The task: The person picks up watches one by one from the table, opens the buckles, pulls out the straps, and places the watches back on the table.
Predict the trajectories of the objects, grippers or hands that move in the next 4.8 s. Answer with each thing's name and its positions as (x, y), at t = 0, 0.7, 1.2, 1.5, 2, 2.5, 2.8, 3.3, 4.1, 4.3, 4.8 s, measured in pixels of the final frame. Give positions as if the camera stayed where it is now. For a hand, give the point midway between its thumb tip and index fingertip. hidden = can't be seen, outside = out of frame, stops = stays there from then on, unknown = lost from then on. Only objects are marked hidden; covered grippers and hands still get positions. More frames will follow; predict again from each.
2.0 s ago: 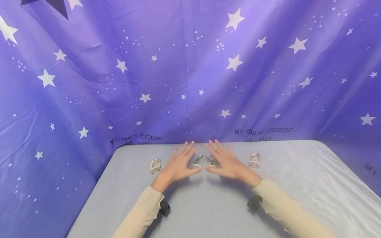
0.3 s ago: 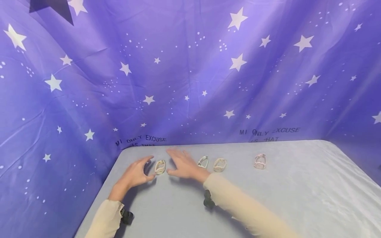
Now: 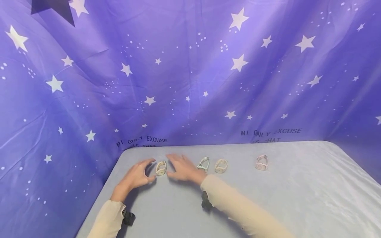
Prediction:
cream-strapped wristwatch: (161, 168) (161, 168) (161, 168) (161, 168) (161, 168) (163, 166) (166, 164) (178, 153) (207, 140) (212, 141) (213, 142)
left hand: (157, 169) (159, 170) (159, 170) (159, 169) (160, 169) (162, 167) (164, 165) (177, 155) (206, 141) (211, 142) (212, 143)
right hand: (169, 164) (167, 167) (166, 167) (166, 168) (166, 168) (169, 167) (172, 163) (183, 152) (214, 139) (221, 140) (222, 141)

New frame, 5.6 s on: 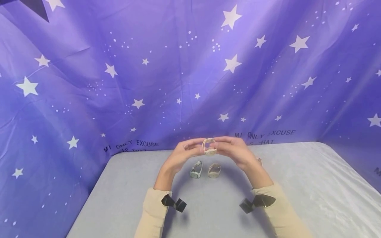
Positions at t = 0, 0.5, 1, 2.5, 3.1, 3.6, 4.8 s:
left hand: (208, 146) (209, 147) (209, 149) (212, 150) stops

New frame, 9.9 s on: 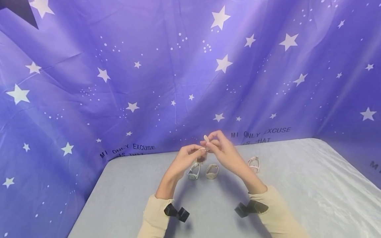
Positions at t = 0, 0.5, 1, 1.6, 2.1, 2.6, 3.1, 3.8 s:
right hand: (210, 143) (209, 144) (210, 142) (211, 141) (205, 141) (203, 149) stops

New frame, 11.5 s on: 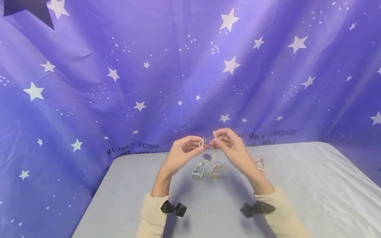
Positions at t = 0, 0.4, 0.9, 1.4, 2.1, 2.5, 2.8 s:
cream-strapped wristwatch: (208, 153) (202, 151) (181, 156) (168, 165) (163, 175) stops
left hand: (206, 146) (197, 139) (175, 142) (164, 152) (160, 165) stops
right hand: (217, 139) (210, 133) (191, 134) (178, 146) (170, 158) (170, 161) (169, 162)

